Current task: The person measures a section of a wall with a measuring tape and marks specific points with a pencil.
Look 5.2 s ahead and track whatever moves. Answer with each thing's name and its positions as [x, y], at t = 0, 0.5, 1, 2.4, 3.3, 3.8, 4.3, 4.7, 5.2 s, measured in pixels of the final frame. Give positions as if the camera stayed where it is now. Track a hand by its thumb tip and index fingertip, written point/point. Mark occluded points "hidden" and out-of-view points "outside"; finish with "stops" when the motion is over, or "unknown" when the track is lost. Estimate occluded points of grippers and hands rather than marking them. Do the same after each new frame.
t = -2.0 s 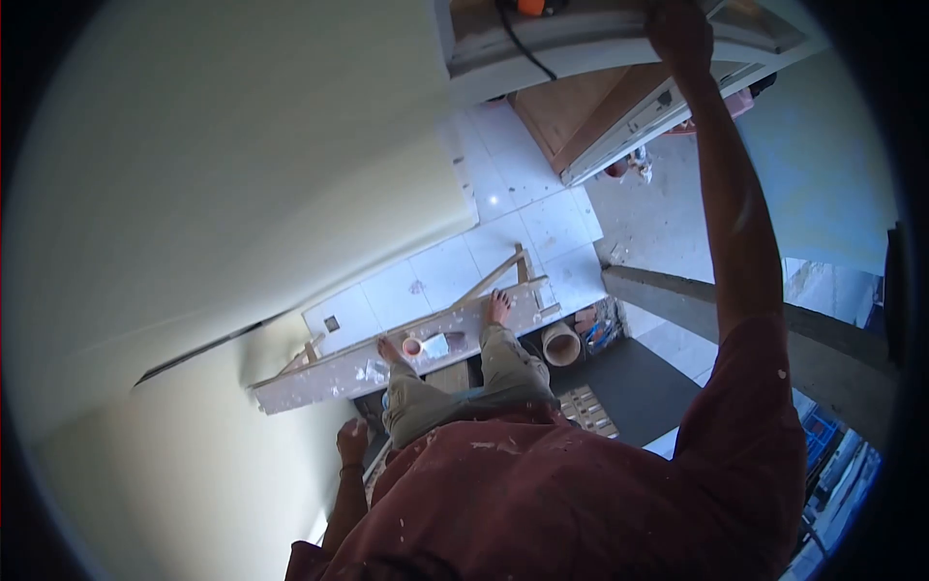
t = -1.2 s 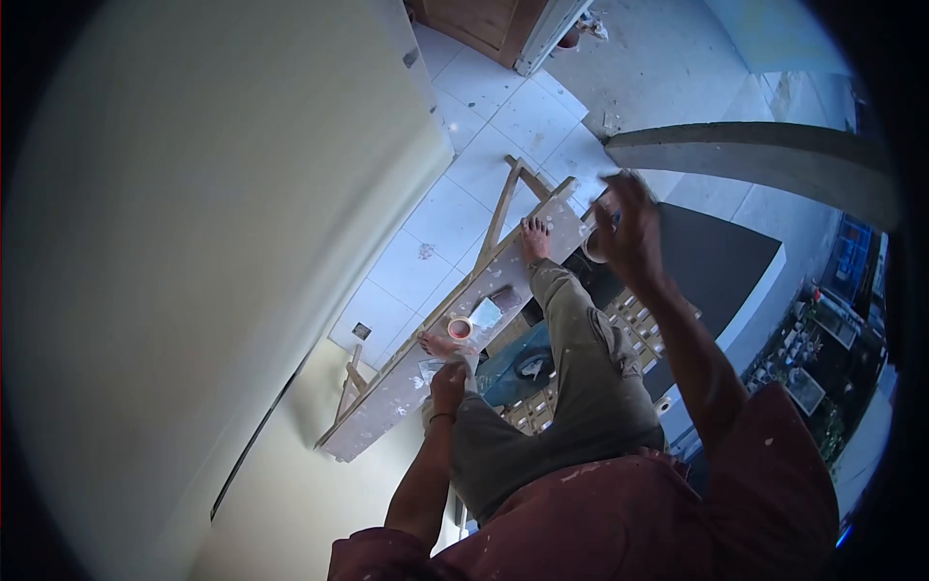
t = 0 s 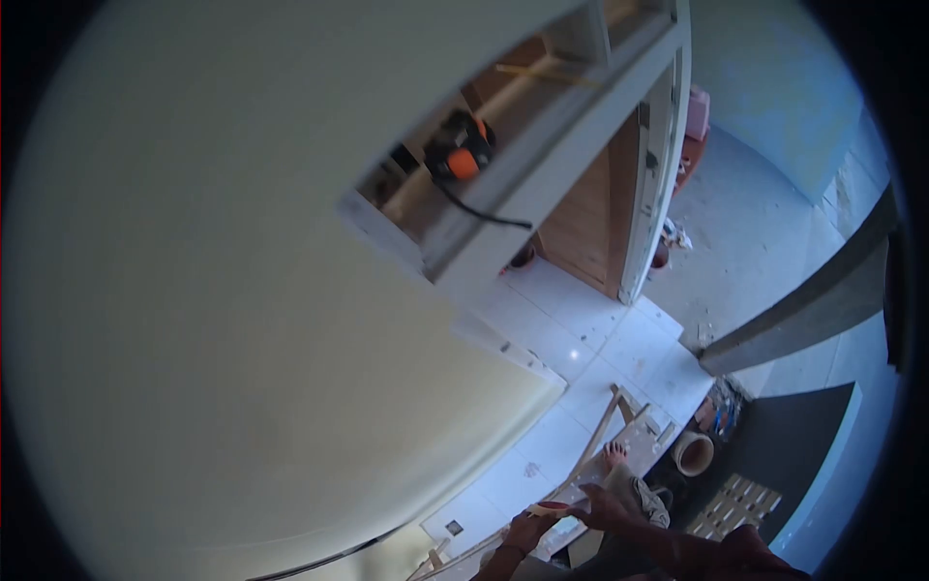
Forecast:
roll of masking tape with red core: [549, 508] [564, 490] [569, 529] [562, 524] [584, 526] [585, 508] [589, 507] [587, 509] [577, 500]
left hand: [556, 516]/[559, 510] [550, 494]/[562, 473] [532, 516]/[544, 507] [528, 523]/[524, 519] [558, 516]/[554, 515] [555, 490]/[548, 489] [560, 492]/[553, 492] [558, 495]/[550, 493] [544, 486]/[538, 480]
right hand: [566, 514]/[579, 486] [588, 518]/[574, 490] [588, 552]/[581, 528] [591, 534]/[578, 515] [608, 532]/[600, 520] [603, 532]/[592, 512] [611, 531]/[599, 511] [613, 530]/[597, 512] [603, 519]/[590, 499]

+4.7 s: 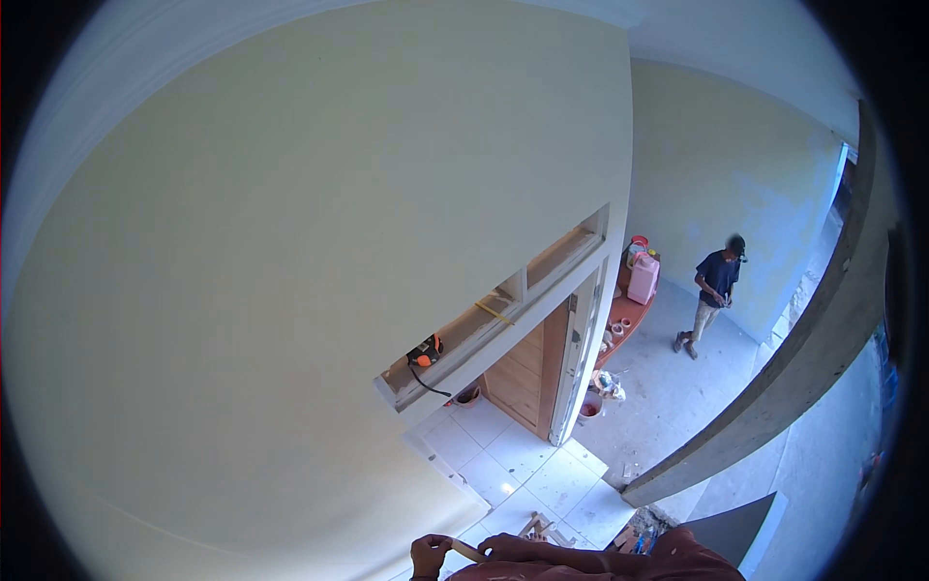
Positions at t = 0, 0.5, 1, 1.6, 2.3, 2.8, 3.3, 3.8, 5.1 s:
roll of masking tape with red core: [469, 552] [457, 532] [395, 282] [395, 210] [415, 265] [426, 272] [400, 296] [379, 310] [410, 229]
left hand: [450, 540]/[446, 541] [438, 516]/[435, 514] [351, 198]/[348, 196] [332, 79]/[316, 87] [325, 49]/[308, 55] [330, 35]/[312, 41] [304, 51]/[283, 57] [273, 71]/[258, 76] [320, 24]/[311, 23]
right hand: [484, 565]/[476, 556] [473, 548]/[467, 537] [421, 352]/[418, 322] [417, 292]/[420, 245] [427, 326]/[423, 289] [442, 321]/[440, 296] [421, 349]/[420, 320] [404, 362]/[398, 332] [431, 268]/[429, 255]

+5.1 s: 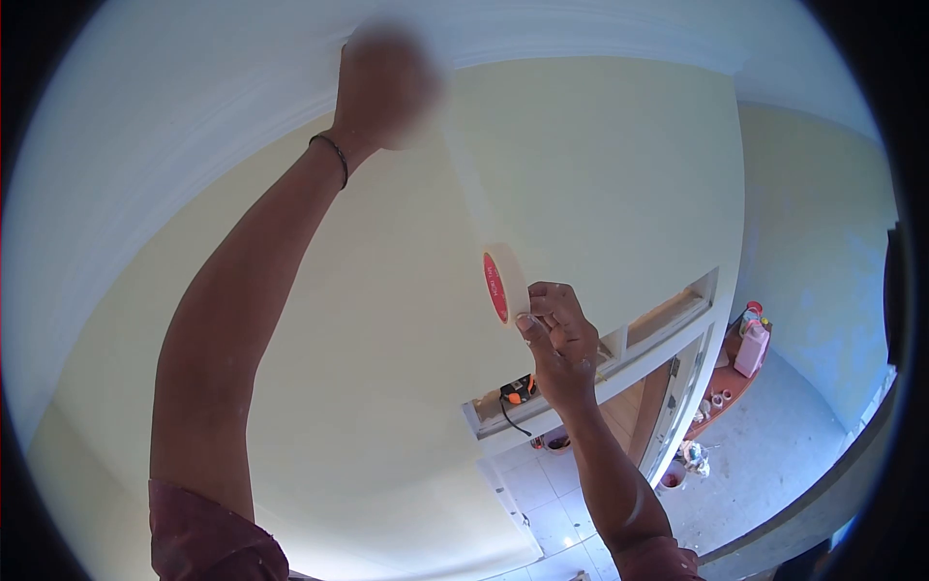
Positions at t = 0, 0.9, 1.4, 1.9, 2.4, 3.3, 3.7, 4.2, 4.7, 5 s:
roll of masking tape with red core: [505, 283] [493, 268] [499, 263] [513, 262] [503, 264] [500, 263] [514, 369] [588, 469] [578, 475] [558, 480]
left hand: [433, 89]/[425, 88] [428, 85]/[419, 85] [429, 82]/[421, 80] [435, 81]/[423, 79] [434, 81]/[425, 78] [434, 80]/[425, 77] [443, 158]/[425, 156] [456, 373]/[454, 378] [516, 502]/[515, 466] [529, 498]/[523, 455]
right hand: [519, 319]/[519, 308] [508, 307]/[513, 293] [514, 301]/[517, 287] [527, 296]/[527, 286] [517, 295]/[516, 283] [514, 295]/[513, 283] [530, 414]/[528, 405] [610, 484]/[603, 481] [606, 477]/[596, 474] [587, 482]/[576, 482]

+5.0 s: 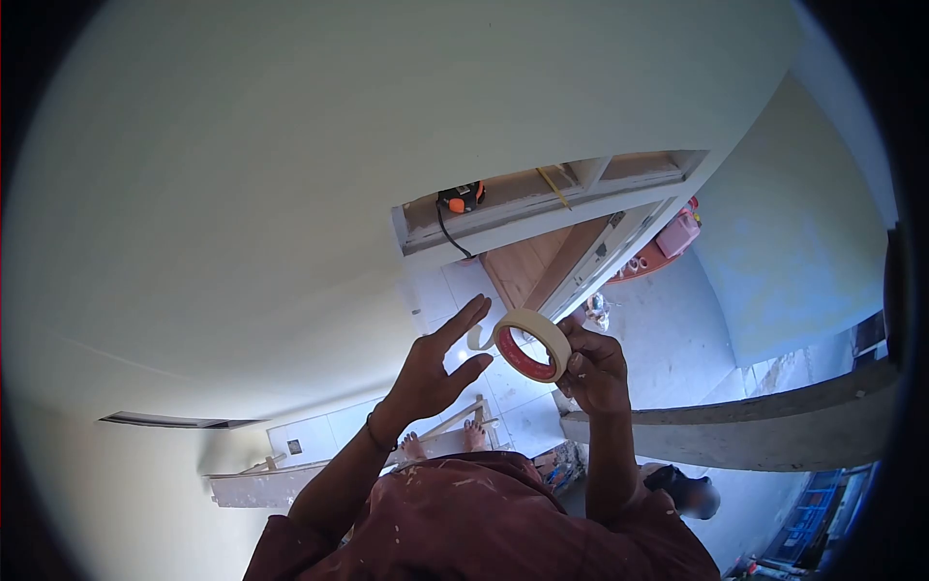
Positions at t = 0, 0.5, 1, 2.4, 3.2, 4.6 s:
roll of masking tape with red core: [531, 346] [520, 344] [515, 343] [500, 334] [524, 200] [517, 184]
black and orange tape measure: [462, 198] [462, 198] [462, 198] [462, 198] [462, 198] [418, 409]
left hand: [487, 362]/[480, 298] [490, 372]/[489, 322] [492, 373]/[495, 330] [480, 355]/[496, 313] [490, 293]/[502, 262] [435, 439]/[406, 375]
right hand: [572, 357]/[555, 352] [557, 362]/[543, 354] [548, 363]/[538, 352] [525, 365]/[520, 350] [545, 227]/[538, 211] [414, 430]/[412, 389]

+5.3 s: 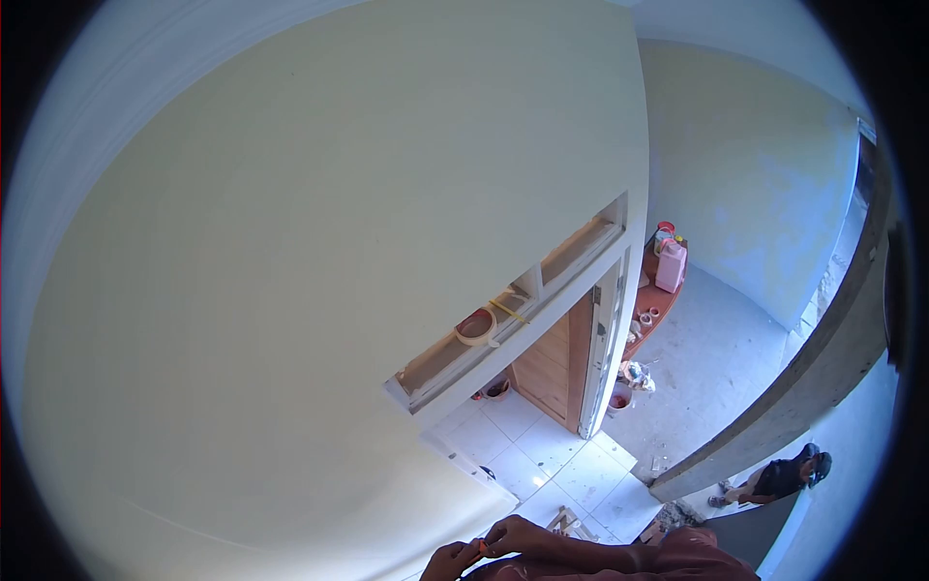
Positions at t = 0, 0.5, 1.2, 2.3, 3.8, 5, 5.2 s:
black and orange tape measure: [478, 549] [355, 558] [229, 494] [216, 376] [192, 353] [205, 353] [205, 354]
left hand: [478, 547]/[472, 548] [361, 555]/[365, 544] [230, 490]/[235, 499] [231, 358]/[229, 377] [211, 324]/[205, 348] [221, 331]/[215, 353] [220, 332]/[215, 352]
right hand: [484, 552]/[488, 546] [532, 414]/[535, 413] [592, 166]/[585, 171] [605, 111]/[605, 116] [555, 134]/[554, 148] [389, 238]/[400, 239] [406, 221]/[413, 233]

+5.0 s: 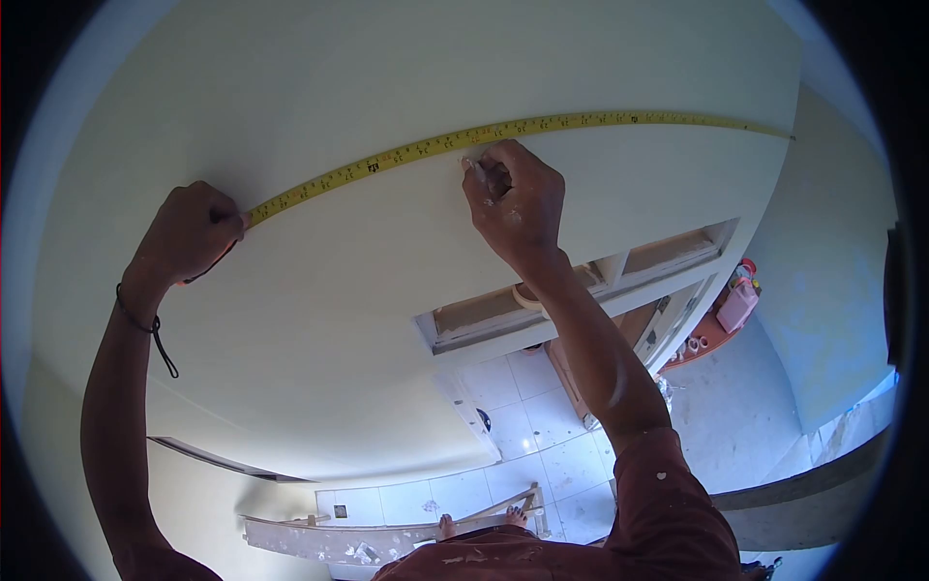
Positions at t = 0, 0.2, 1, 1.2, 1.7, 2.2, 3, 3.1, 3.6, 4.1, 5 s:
left hand: [240, 220]/[228, 242] [238, 221]/[228, 241] [236, 221]/[228, 240] [237, 222]/[228, 241] [236, 224]/[229, 241] [237, 224]/[228, 241] [236, 223]/[228, 241] [237, 223]/[228, 241] [236, 222]/[226, 242] [236, 222]/[226, 242] [213, 238]/[213, 248]
right hand: [472, 164]/[486, 169] [500, 150]/[504, 168] [527, 156]/[530, 181] [478, 170]/[492, 189] [476, 161]/[490, 182] [477, 160]/[491, 183] [474, 165]/[488, 185] [471, 165]/[488, 185] [467, 167]/[485, 188] [452, 175]/[479, 189] [443, 164]/[474, 182]

